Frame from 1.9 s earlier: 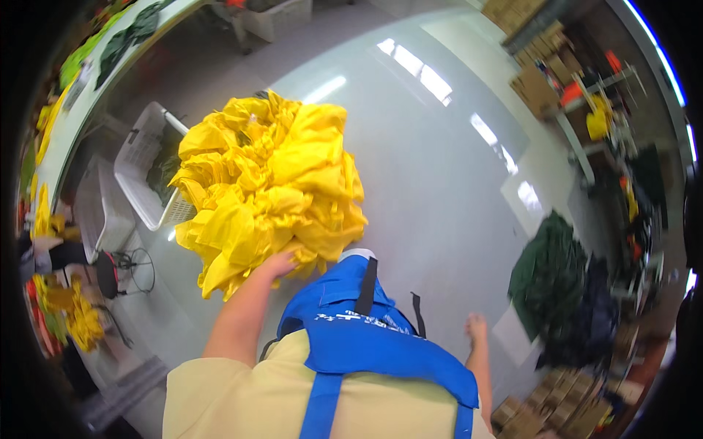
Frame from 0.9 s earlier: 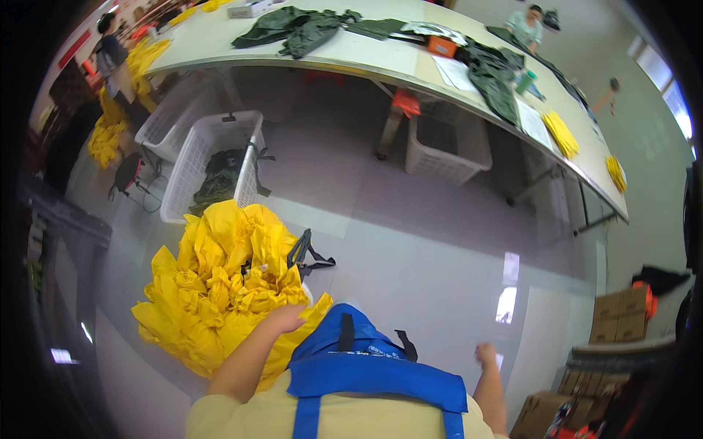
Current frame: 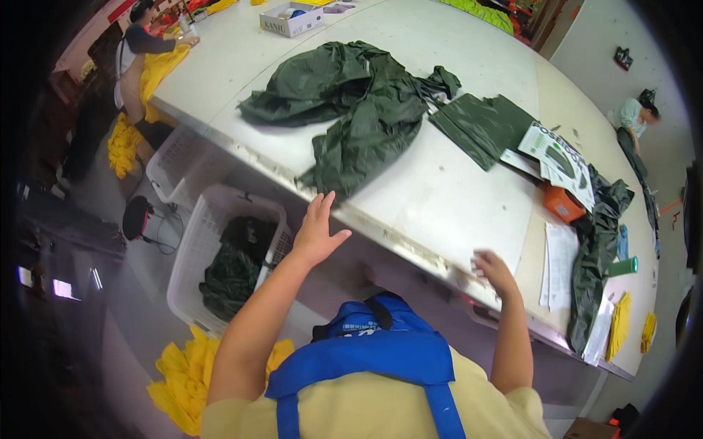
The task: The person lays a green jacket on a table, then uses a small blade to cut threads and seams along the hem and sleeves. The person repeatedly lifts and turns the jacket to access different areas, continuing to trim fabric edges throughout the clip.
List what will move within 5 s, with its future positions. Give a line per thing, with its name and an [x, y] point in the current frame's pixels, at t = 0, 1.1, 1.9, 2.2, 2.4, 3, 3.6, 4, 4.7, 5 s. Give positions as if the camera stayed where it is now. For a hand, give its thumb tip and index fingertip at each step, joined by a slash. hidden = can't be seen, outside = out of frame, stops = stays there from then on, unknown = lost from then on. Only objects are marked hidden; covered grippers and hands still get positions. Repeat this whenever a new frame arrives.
dark green rain jacket: [351, 108] [351, 108] [351, 108] [350, 107] [358, 111] [366, 107] [386, 111] [367, 50] [365, 133] [359, 140]
green fabric strip: hidden [423, 109] [207, 183] hidden hidden hidden hidden hidden hidden hidden
left hand: [348, 236]/[334, 195] [375, 128]/[391, 83] [211, 199]/[199, 183] [312, 138]/[296, 108] [325, 130]/[319, 108] [266, 46]/[274, 45] [381, 113]/[384, 116] outside [312, 101]/[303, 107] [343, 126]/[334, 116]
right hand: [473, 261]/[473, 254] [411, 114]/[415, 110] [386, 150]/[385, 144] [406, 89]/[432, 86] [399, 91]/[411, 87] [497, 132]/[502, 124] [495, 97]/[488, 90] [541, 55]/[532, 50] [448, 92]/[466, 92] [380, 95]/[391, 92]

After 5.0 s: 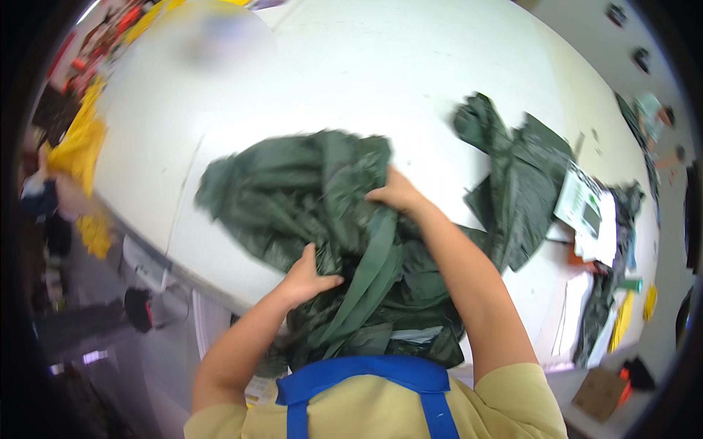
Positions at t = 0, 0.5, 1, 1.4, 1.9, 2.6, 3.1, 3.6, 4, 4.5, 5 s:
dark green rain jacket: [351, 247] [393, 180] [382, 181] stops
POSEIDON printed sheets: [585, 209] [585, 209] [585, 209] [594, 205] [607, 235] stops
orange shoebox: [582, 259] [582, 259] [582, 259] [580, 235] [586, 220] [585, 219] [583, 229] stops
green drawstring pouch: [529, 192] [529, 192] [529, 192] [529, 192] [529, 192] [546, 190] [526, 196] stops
left hand: [334, 277]/[311, 242] [303, 205]/[293, 185] [337, 221]/[305, 182] [412, 268]/[401, 228] [541, 277]/[563, 253] [533, 199]/[550, 176] [504, 311]/[508, 301] [402, 378]/[399, 377] [386, 384]/[383, 379] [351, 403]/[347, 400] [445, 339]/[452, 319]
right hand: [367, 190]/[377, 163] [492, 126]/[520, 109] [566, 261]/[587, 259] [591, 239]/[592, 219] [609, 275]/[612, 260] [600, 272]/[607, 257] [566, 315]/[573, 300] [433, 382]/[428, 377] [384, 383]/[381, 376] [448, 389]/[446, 384] [579, 311]/[575, 309]

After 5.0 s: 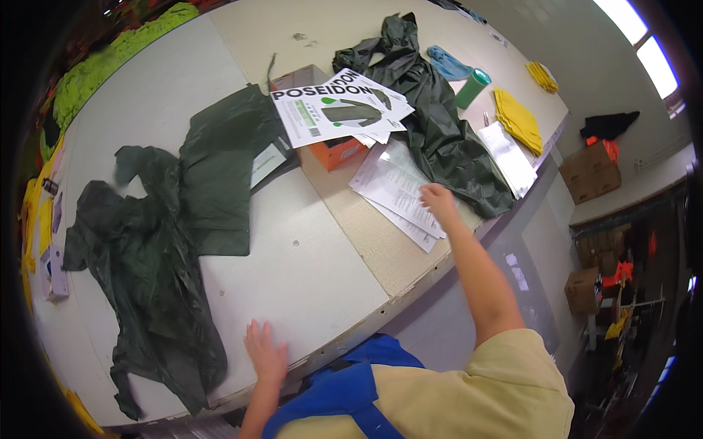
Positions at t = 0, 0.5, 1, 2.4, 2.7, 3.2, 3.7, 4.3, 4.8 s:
dark green rain jacket: [148, 280] [148, 280] [148, 280] [150, 296] [160, 281] [140, 280] [167, 299] [149, 310] [153, 299]
small thread snips: [487, 119] [487, 119] [485, 104] hidden hidden [188, 354] [231, 347] [193, 400] hidden
left hand: [285, 345]/[269, 326] [280, 345]/[260, 324] [278, 349]/[258, 330] [160, 373]/[156, 364] [193, 372]/[191, 359] [141, 343]/[149, 329] [180, 388]/[196, 374] [199, 389]/[211, 373] [179, 373]/[184, 361]
right hand: [423, 189]/[421, 190] [488, 132]/[490, 126] [485, 120]/[487, 119] [163, 304]/[158, 293] [170, 283]/[171, 278] [225, 330]/[217, 334] [262, 331]/[250, 333] [226, 393]/[215, 389] [243, 367]/[233, 368]

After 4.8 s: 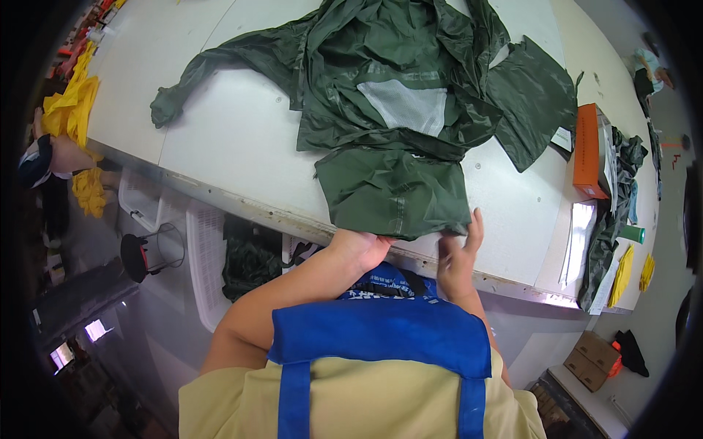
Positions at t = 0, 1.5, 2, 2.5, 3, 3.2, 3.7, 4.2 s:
dark green rain jacket: [390, 93] [390, 112] [392, 110] [386, 108] [381, 111] stops
small thread snips: hidden [399, 261] [513, 228] [532, 212] stops
left hand: [374, 188]/[387, 181] [318, 212]/[310, 203] [314, 208]/[310, 202] [346, 209]/[335, 180] [389, 226]/[399, 200] [385, 226]/[397, 200] [392, 202]/[392, 193] [390, 212]/[393, 209]
right hand: [449, 244]/[443, 238] [405, 257]/[398, 234] [501, 231]/[513, 230] [374, 266]/[373, 236] [480, 220]/[482, 208] [405, 230]/[409, 203] [427, 193]/[431, 179] [446, 164]/[442, 171]

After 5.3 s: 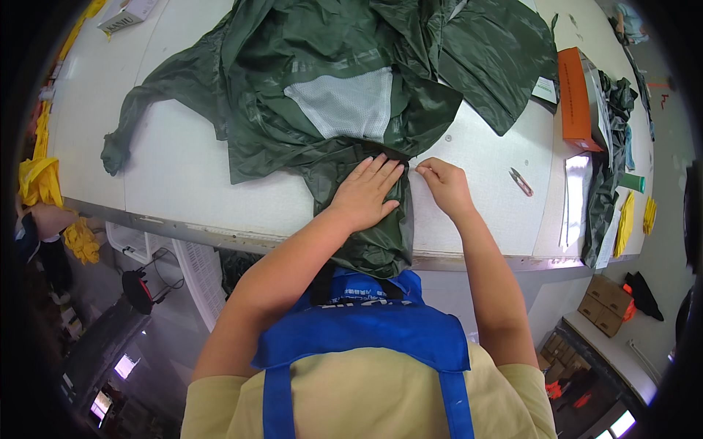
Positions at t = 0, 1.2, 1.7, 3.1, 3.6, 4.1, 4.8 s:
left hand: [397, 203]/[401, 165] [329, 180]/[329, 163] [337, 168]/[331, 163] [357, 226]/[366, 186] [365, 241]/[368, 215] [370, 236]/[366, 210] [365, 233]/[366, 204]
right hand: [423, 169]/[422, 170] [403, 270]/[385, 229] [372, 215]/[376, 181] [409, 241]/[388, 229] [385, 198]/[400, 191] [467, 167]/[470, 160] [370, 178]/[374, 179]

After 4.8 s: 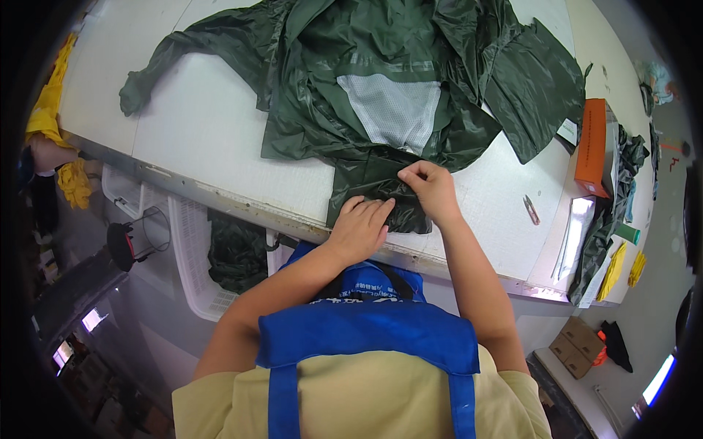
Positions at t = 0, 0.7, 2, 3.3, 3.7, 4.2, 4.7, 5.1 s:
dark green rain jacket: [373, 88] [377, 85] [375, 73] [381, 61] [377, 61] [370, 75] [363, 85] [365, 89]
left hand: [384, 228]/[392, 199] [379, 228]/[385, 217] [393, 199]/[392, 189] [359, 148]/[367, 136] [369, 156]/[350, 152] [342, 163]/[339, 163] [403, 200]/[413, 189] [409, 201]/[410, 195]
right hand: [401, 175]/[404, 178] [422, 239]/[427, 211] [410, 146]/[414, 147] [418, 176]/[420, 158] [427, 169]/[428, 156] [427, 185]/[427, 178] [427, 191]/[429, 176] [437, 198]/[438, 191]

